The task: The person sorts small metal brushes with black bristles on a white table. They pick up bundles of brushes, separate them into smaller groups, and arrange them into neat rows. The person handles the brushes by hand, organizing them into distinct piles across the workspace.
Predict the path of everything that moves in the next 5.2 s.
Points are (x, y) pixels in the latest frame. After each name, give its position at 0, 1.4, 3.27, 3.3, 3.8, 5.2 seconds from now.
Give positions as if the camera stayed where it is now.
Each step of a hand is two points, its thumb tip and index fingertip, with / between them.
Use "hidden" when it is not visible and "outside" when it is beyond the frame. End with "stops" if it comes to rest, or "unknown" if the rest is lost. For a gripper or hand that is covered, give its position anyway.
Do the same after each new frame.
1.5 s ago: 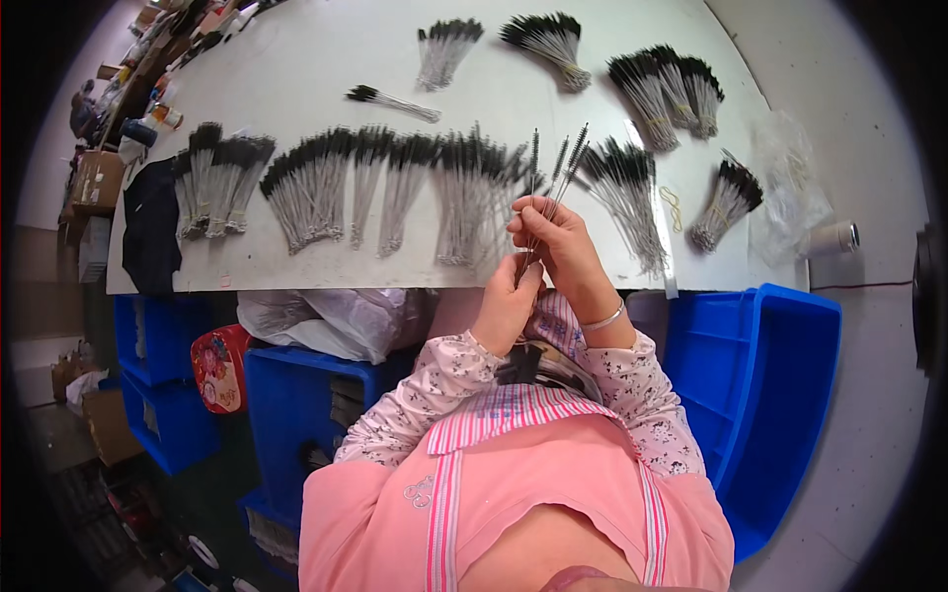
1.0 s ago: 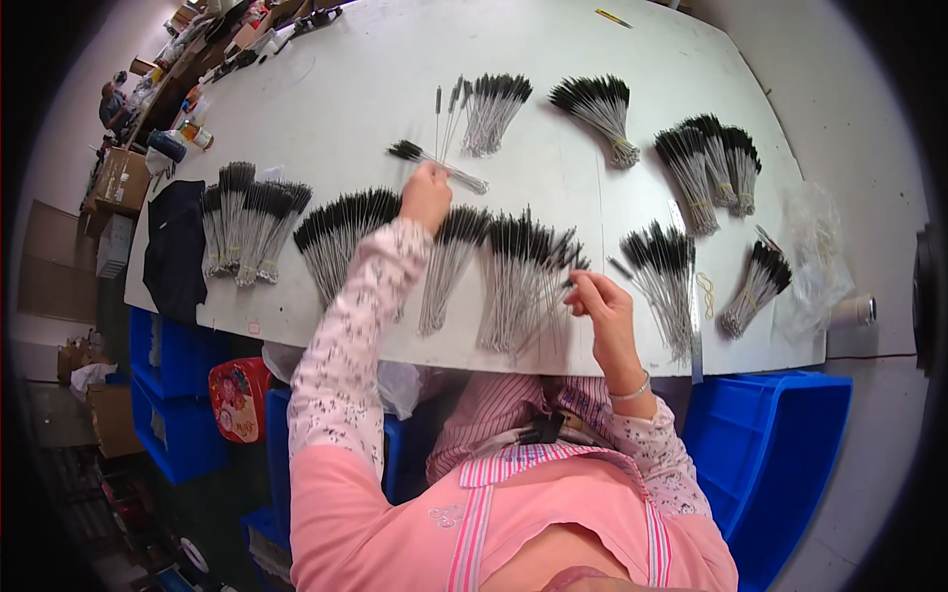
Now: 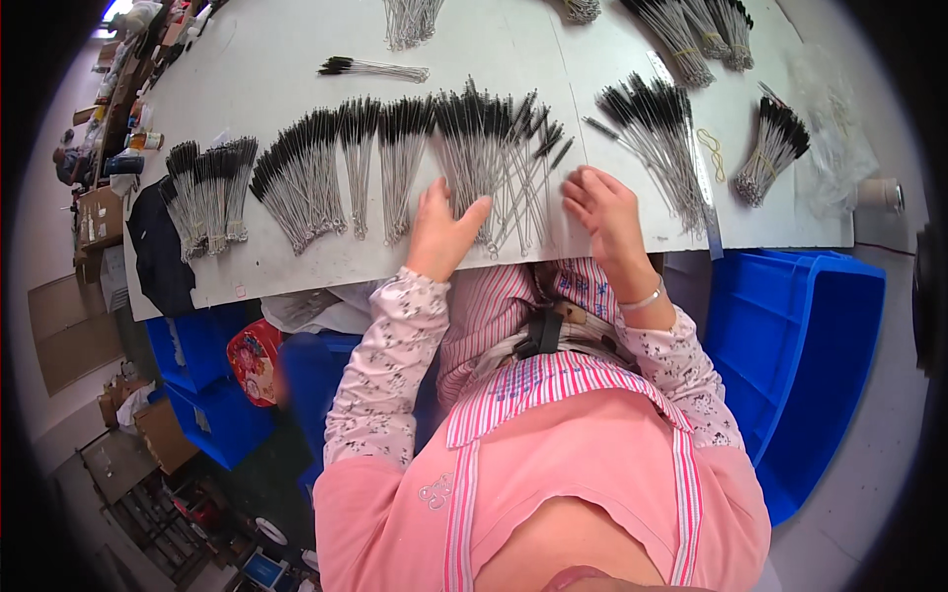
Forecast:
large bundle of black-bristled wire brushes: (489, 163) (518, 190) (572, 292) (569, 288) (562, 235) (561, 234)
left hand: (483, 203)/(438, 181) (521, 196)/(509, 186) (577, 360)/(589, 334) (574, 353)/(587, 328) (574, 268)/(580, 277) (578, 270)/(587, 275)
right hand: (588, 170)/(575, 167) (535, 168)/(538, 183) (647, 157)/(564, 167) (670, 133)/(574, 140) (577, 234)/(571, 252) (583, 224)/(591, 227)

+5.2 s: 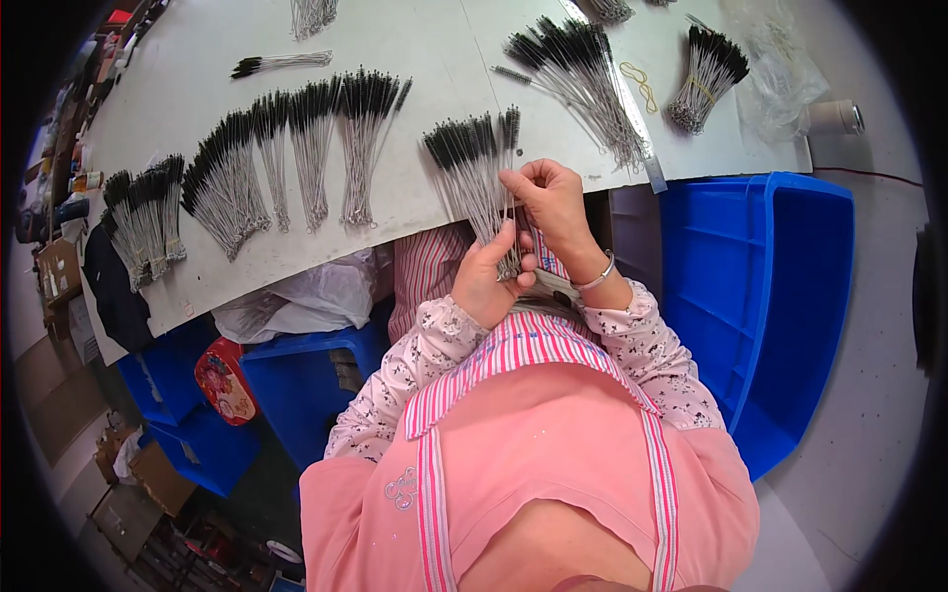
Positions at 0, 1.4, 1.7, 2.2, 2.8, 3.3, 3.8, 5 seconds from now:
single black-bristled wire brush: hidden hidden (523, 142) (594, 89) (580, 102) (601, 123) hidden hidden
left hand: (505, 222)/(517, 227) (494, 217)/(513, 219) (497, 219)/(507, 223) (497, 221)/(508, 227) (510, 226)/(509, 227) (513, 231)/(512, 225) (486, 221)/(501, 216) (506, 235)/(510, 233)
right hand: (504, 174)/(516, 176) (500, 183)/(496, 189) (523, 157)/(520, 161) (586, 86)/(594, 86) (549, 101)/(548, 112) (592, 110)/(596, 118) (505, 182)/(532, 207) (502, 189)/(503, 199)

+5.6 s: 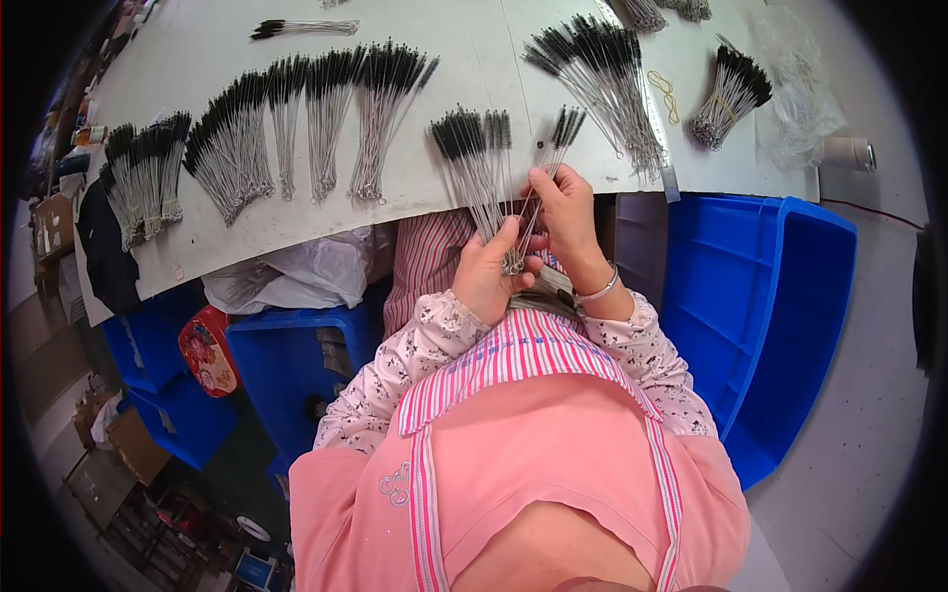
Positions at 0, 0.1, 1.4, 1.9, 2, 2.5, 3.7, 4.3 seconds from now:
thin bunch of black-bristled wire brushes: (550, 169) (556, 166) (622, 90) (556, 166) (558, 165) (594, 163) (551, 161) (556, 165)
right hand: (536, 168)/(532, 183) (545, 160)/(539, 168) (607, 85)/(606, 88) (525, 186)/(528, 197) (528, 180)/(529, 191) (570, 156)/(558, 160) (525, 180)/(522, 193) (521, 186)/(522, 195)

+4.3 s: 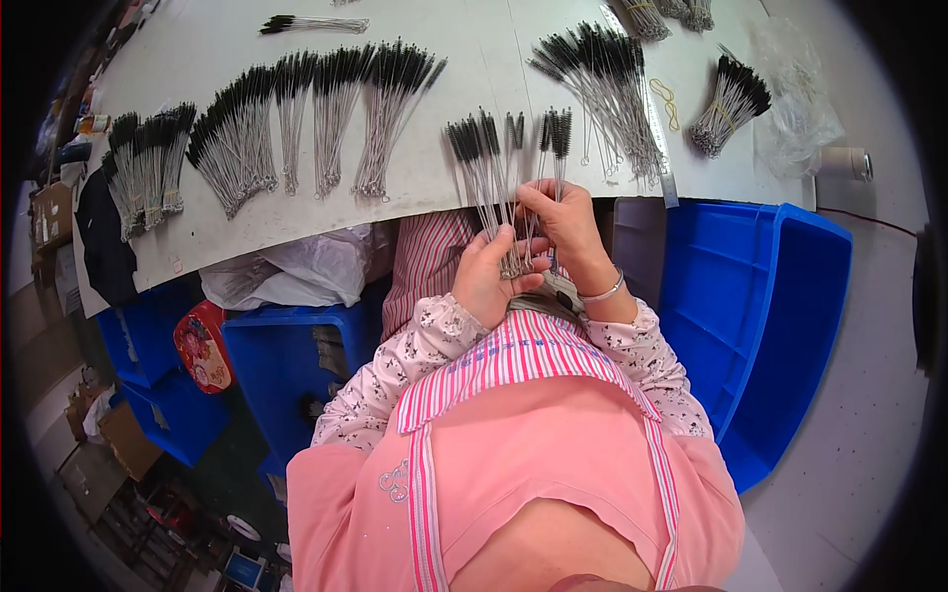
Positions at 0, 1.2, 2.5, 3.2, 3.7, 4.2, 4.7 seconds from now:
large bundle of black-bristled wire brushes: (492, 184) (490, 183) (486, 184) (497, 186) (498, 185) (500, 176) (501, 158)
left hand: (507, 225)/(523, 226) (509, 224)/(526, 220) (513, 228)/(523, 227) (496, 220)/(522, 220) (501, 223)/(521, 214) (527, 242)/(527, 226) (531, 244)/(531, 230)
right hand: (523, 188)/(524, 197) (537, 175)/(529, 187) (519, 190)/(520, 197) (515, 192)/(516, 195) (517, 187)/(520, 199) (530, 165)/(539, 171) (479, 183)/(487, 185)

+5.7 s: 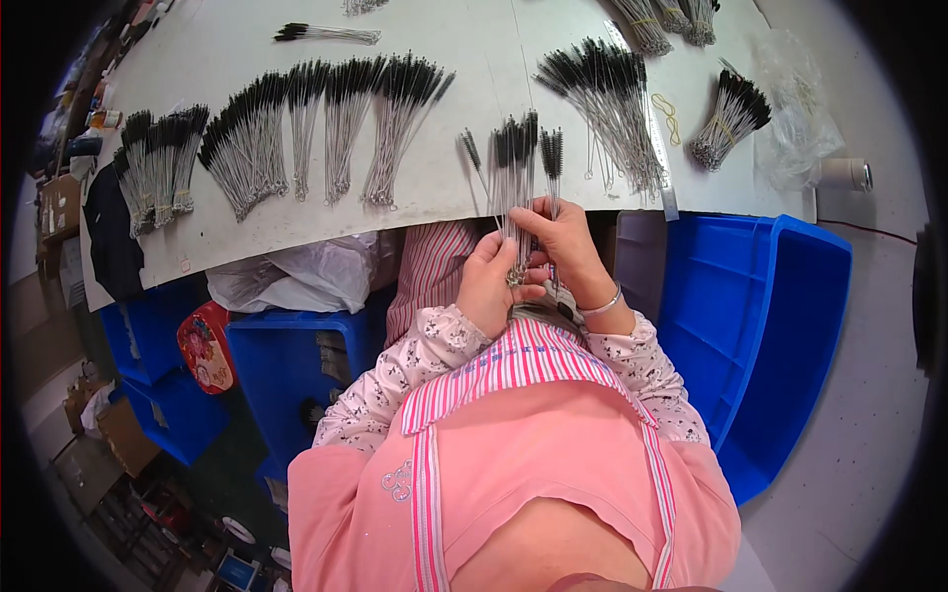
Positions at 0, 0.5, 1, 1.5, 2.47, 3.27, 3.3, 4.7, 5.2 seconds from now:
large bundle of black-bristled wire brushes: (511, 186) (512, 188) (511, 191) (502, 189) (505, 205) stops
thin bunch of black-bristled wire brushes: (552, 186) (549, 191) (553, 192) (549, 194) (573, 103) (576, 95) (584, 92) (547, 197) (560, 198)
left hand: (511, 238)/(522, 236) (502, 237)/(511, 242) (505, 236)/(509, 244) (519, 236)/(526, 253) (524, 254)/(534, 241) (510, 252)/(518, 232) (508, 250)/(517, 230) (500, 242)/(514, 247) (495, 236)/(504, 240)
right hand: (519, 208)/(524, 219) (511, 212)/(516, 213) (518, 208)/(521, 220) (521, 218)/(516, 229) (541, 105)/(530, 108) (542, 94)/(526, 98) (559, 85)/(540, 90) (512, 212)/(511, 225) (518, 212)/(517, 215)

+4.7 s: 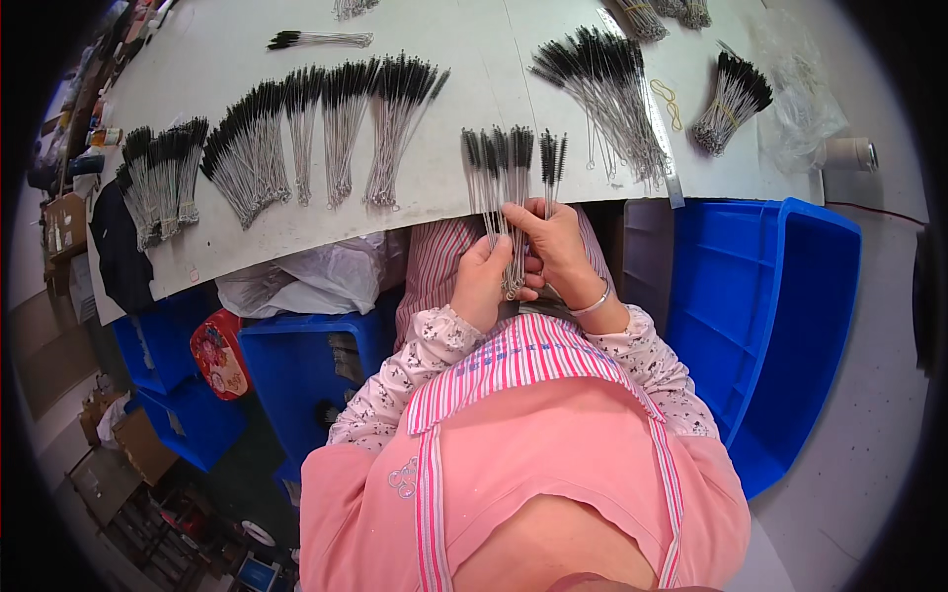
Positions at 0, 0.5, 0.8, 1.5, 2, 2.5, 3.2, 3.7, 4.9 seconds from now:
large bundle of black-bristled wire brushes: (502, 195) (507, 194) (506, 192) (514, 197) (514, 195) (524, 197) (494, 157) (510, 166) (485, 148)
left hand: (504, 237)/(519, 242) (499, 231)/(509, 235) (502, 232)/(509, 237) (511, 246)/(530, 251) (521, 246)/(533, 249) (558, 240)/(572, 230) (540, 174)/(571, 173) (540, 214)/(558, 223) (500, 230)/(515, 227)
right hand: (515, 206)/(515, 219) (521, 206)/(520, 210) (516, 209)/(520, 205) (509, 217)/(512, 211) (543, 188)/(513, 214) (589, 165)/(593, 143) (510, 140)/(511, 139) (510, 159)/(517, 182) (501, 184)/(513, 186)

